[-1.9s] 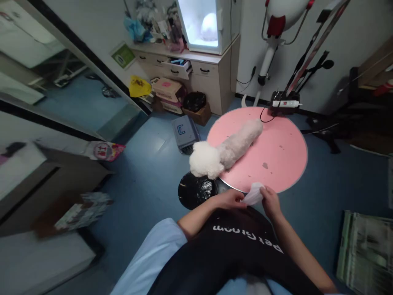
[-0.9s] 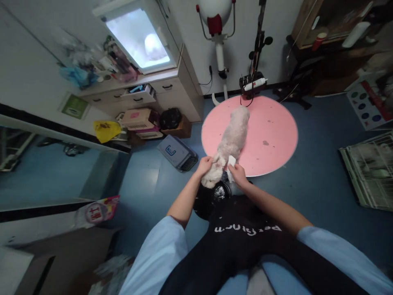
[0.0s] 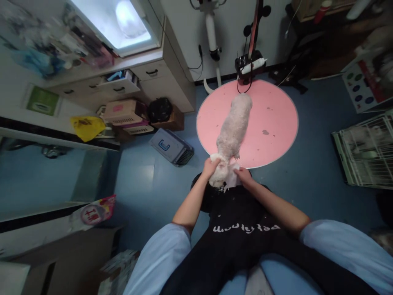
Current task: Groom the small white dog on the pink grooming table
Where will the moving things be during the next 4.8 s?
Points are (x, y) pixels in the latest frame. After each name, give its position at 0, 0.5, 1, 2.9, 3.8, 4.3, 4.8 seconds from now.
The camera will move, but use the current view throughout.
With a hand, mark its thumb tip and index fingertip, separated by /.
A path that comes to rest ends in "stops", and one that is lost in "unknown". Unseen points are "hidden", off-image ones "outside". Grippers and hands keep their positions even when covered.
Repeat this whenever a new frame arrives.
white wipe: (232, 174) (235, 158) (240, 166) (235, 156) (276, 184) (282, 176) (283, 176)
small white dog: (232, 138) (233, 136) (233, 138) (233, 135) (253, 137) (256, 135) (250, 130)
left hand: (220, 159)/(220, 160) (227, 160)/(227, 164) (224, 160)/(224, 163) (227, 158)/(226, 161) (275, 167)/(273, 168) (284, 160)/(286, 157) (286, 149)/(286, 150)
right hand: (232, 166)/(233, 170) (232, 169)/(230, 173) (238, 168)/(236, 172) (230, 166)/(227, 166) (281, 179)/(278, 178) (286, 170)/(281, 171) (288, 175)/(283, 174)

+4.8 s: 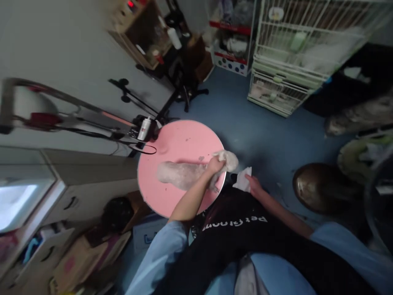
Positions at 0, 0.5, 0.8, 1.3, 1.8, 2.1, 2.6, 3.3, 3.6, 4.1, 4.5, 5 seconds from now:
white wipe: (243, 179) (230, 160) (225, 170) (233, 169) (249, 155) (217, 146) (217, 155) (224, 161) (222, 160) (220, 164) (219, 161) (217, 158)
small white dog: (190, 175) (185, 173) (185, 173) (186, 172) (188, 171) (187, 170) stops
left hand: (224, 162)/(226, 162) (224, 159)/(225, 161) (224, 163)/(225, 165) (228, 166)/(228, 169) (226, 166)/(226, 164) (216, 166)/(217, 164) (227, 159)/(218, 163) (228, 157)/(227, 156) (226, 160)/(222, 158) unknown
right hand: (245, 175)/(243, 177) (222, 170)/(222, 165) (222, 172)/(221, 171) (223, 174)/(222, 173) (236, 166)/(234, 160) (221, 163)/(217, 156) (220, 161)/(220, 157) (234, 157)/(229, 160) (230, 158)/(226, 161) (227, 161)/(226, 162) (224, 156)/(225, 157) (223, 154)/(224, 156)

